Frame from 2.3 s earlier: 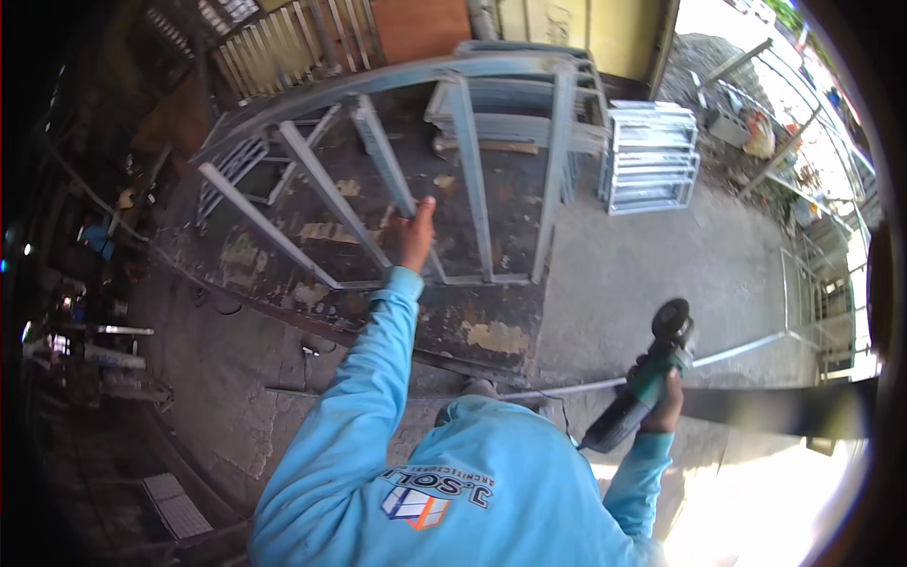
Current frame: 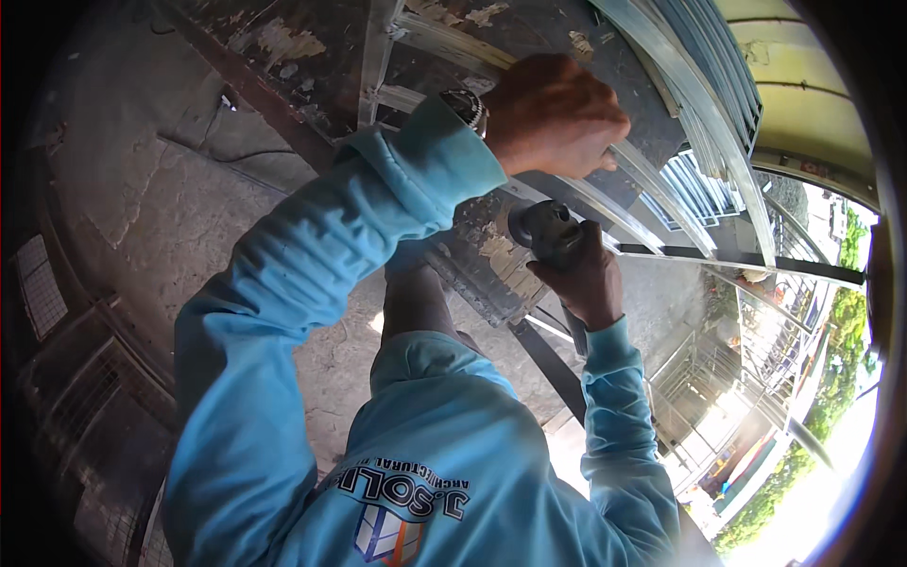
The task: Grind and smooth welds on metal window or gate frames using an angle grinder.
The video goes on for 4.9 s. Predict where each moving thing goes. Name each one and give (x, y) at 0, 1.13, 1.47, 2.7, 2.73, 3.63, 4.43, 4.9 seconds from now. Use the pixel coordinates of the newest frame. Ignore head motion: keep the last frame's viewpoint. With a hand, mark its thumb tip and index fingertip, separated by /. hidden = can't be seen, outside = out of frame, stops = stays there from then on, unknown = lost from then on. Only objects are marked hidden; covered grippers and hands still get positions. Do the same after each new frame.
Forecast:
green angle grinder: (561, 255) (560, 250) (552, 250) (571, 370) (569, 371) (588, 385) (585, 383) (570, 388)
welded metal frame with crossbars: (595, 156) (593, 159) (595, 155) (602, 124) (606, 128) (611, 104) (613, 150) (602, 149)
left hand: (605, 161)/(587, 123) (607, 177)/(590, 151) (612, 175)/(593, 147) (581, 149)/(572, 108) (576, 148)/(567, 104) (590, 166)/(612, 124) (620, 223)/(609, 165) (605, 218)/(610, 171)
right hand: (533, 264)/(576, 230) (529, 247)/(584, 213) (519, 242)/(575, 206) (565, 360)/(585, 343) (564, 362)/(583, 345) (606, 393)/(601, 357) (598, 385)/(600, 350) (581, 386)/(588, 352)

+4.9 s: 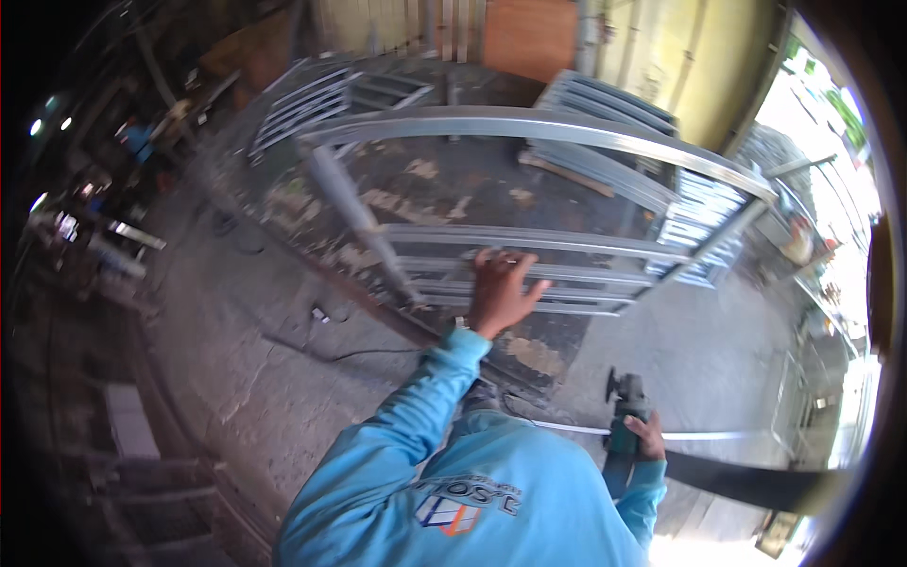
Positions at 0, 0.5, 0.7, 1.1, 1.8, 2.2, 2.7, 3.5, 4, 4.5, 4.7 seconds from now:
green angle grinder: (624, 430) (612, 437) (610, 439) (612, 443) (609, 456) (601, 466) (591, 463) (625, 457) stops
welded metal frame with crossbars: (517, 248) (542, 233) (544, 228) (554, 278) (564, 367) (546, 395) (539, 395) (506, 378) (521, 368) (521, 287) (523, 189)
left hand: (544, 283)/(532, 257) (502, 231)/(520, 223) (494, 222)/(515, 221) (489, 263)/(499, 266) (485, 328)/(516, 336) (467, 343)/(492, 354) (461, 345)/(487, 352) (517, 405)/(524, 358) (518, 350)/(517, 323) (523, 291)/(507, 272) (536, 244)/(517, 226)
right hand: (625, 418)/(629, 397) (613, 421)/(617, 402) (611, 424)/(616, 405) (615, 427)/(619, 412) (614, 432)/(620, 416) (609, 441)/(622, 427) (600, 439)/(611, 426) (638, 435)/(631, 425) (637, 440)/(630, 436) (638, 438)/(634, 428) (634, 444)/(630, 437)

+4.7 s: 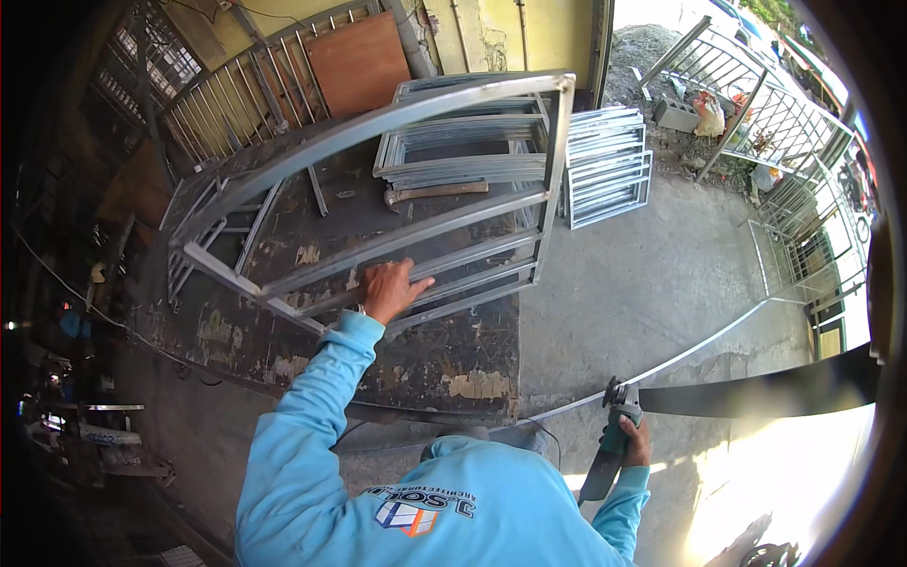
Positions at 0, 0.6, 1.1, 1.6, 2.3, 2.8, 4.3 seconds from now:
green angle grinder: (614, 437) (603, 436) (602, 443) (600, 455) (590, 443) (587, 432) (493, 385)
welded metal frame with crossbars: (397, 234) (408, 217) (435, 223) (480, 193) (459, 191) (464, 134) (460, 116)
left hand: (433, 281)/(409, 271) (433, 231)/(417, 241) (429, 201)/(430, 221) (463, 169)/(462, 168) (444, 281)/(430, 266) (485, 192)/(466, 182) (508, 446)/(511, 441)
right hand: (622, 419)/(619, 410) (612, 414)/(613, 409) (614, 423)/(614, 417) (611, 432)/(610, 425) (604, 422)/(602, 418) (604, 413)/(602, 409) (523, 372)/(488, 362)

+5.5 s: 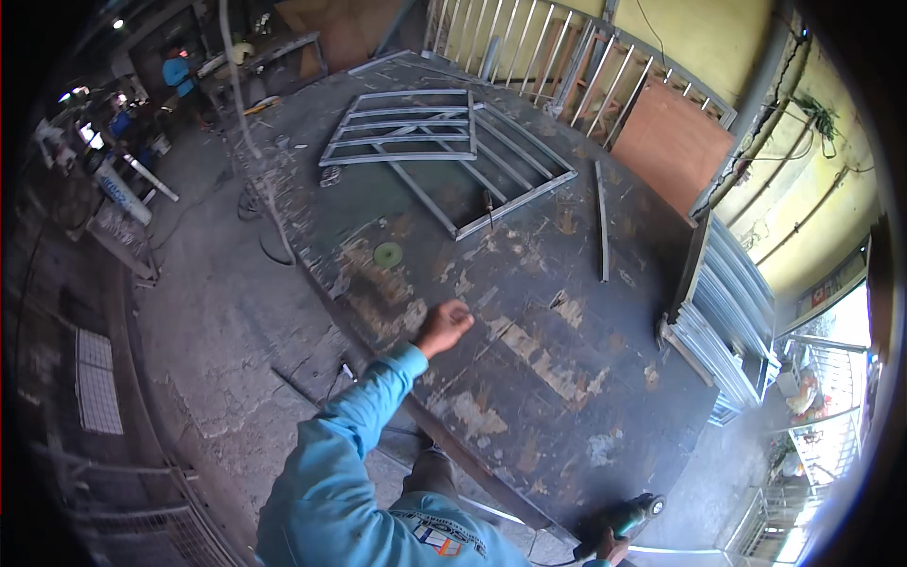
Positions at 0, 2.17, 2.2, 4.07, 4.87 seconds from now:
green angle grinder: (624, 522) hidden hidden (598, 546) (594, 543)
welded metal frame with crossbars: (404, 128) (404, 128) (404, 128) (564, 429) (569, 425)
left hand: (471, 320)/(466, 309) (445, 179)/(433, 151) (446, 179)/(434, 152) (548, 500)/(554, 488) (544, 522)/(552, 513)
right hand: (606, 525)/(613, 533) (609, 480)/(621, 488) (611, 477)/(622, 485) (589, 554)/(597, 546) (579, 543)/(593, 545)

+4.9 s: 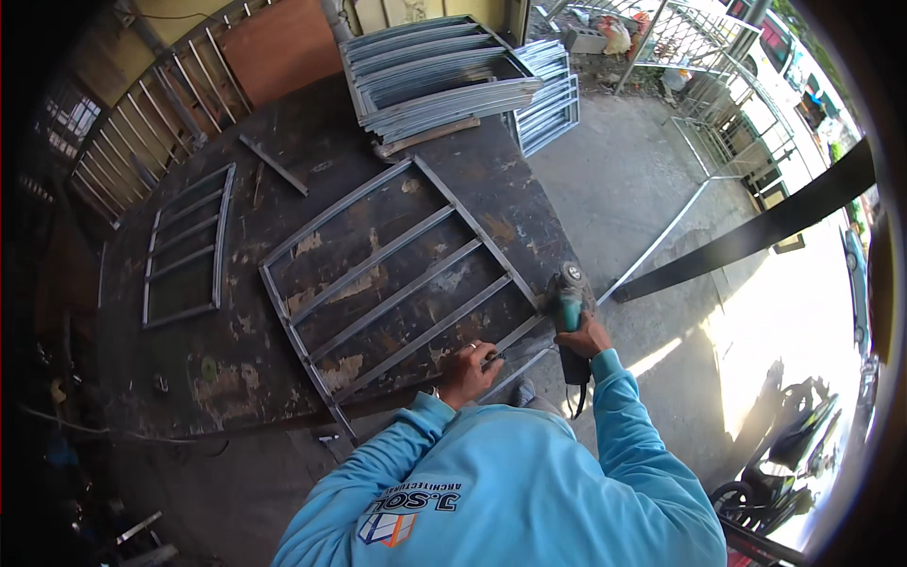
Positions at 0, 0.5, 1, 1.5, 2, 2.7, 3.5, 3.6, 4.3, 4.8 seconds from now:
green angle grinder: (571, 318) (554, 322) (608, 356) (600, 328) (584, 320) stops
left hand: (499, 362)/(495, 349) (558, 365)/(550, 374) (602, 430)/(605, 415) (646, 376)/(639, 356) (644, 331)/(644, 318) (637, 343)/(637, 324) (642, 328)/(644, 315) stops
right hand: (557, 335)/(576, 318) (561, 336)/(564, 329) (630, 341)/(595, 323) (593, 345)/(603, 305) (587, 336)/(583, 296) (584, 334)/(578, 300) (584, 334)/(578, 295) (583, 335)/(578, 297) (582, 337)/(578, 297) (585, 335)/(586, 295)

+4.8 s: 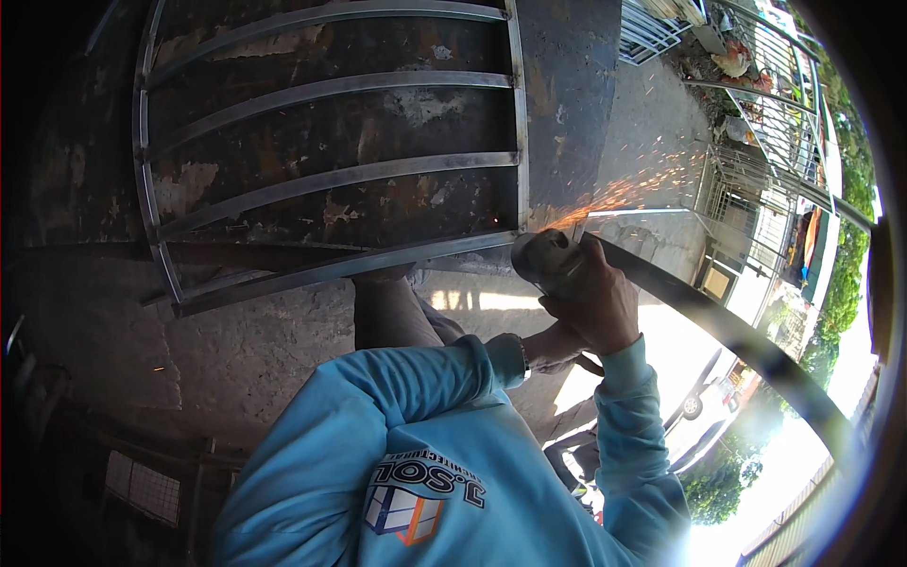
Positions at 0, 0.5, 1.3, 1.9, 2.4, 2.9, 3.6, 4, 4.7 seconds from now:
green angle grinder: (556, 269) (558, 270) (562, 275) (555, 265) (563, 271) (554, 264) (560, 213) (560, 206) (560, 205)
left hand: (612, 335)/(620, 329) (608, 343)/(618, 321) (610, 342)/(618, 318) (606, 333)/(617, 315) (612, 340)/(621, 333) (603, 340)/(613, 317) (603, 296)/(612, 283) (605, 289)/(617, 279) (620, 290)/(628, 280)
right hand: (550, 301)/(582, 256) (547, 299)/(581, 256) (551, 305)/(584, 259) (547, 295)/(578, 245) (551, 302)/(585, 256) (543, 299)/(578, 254) (548, 236)/(584, 192) (551, 224)/(585, 185) (551, 227)/(583, 185)

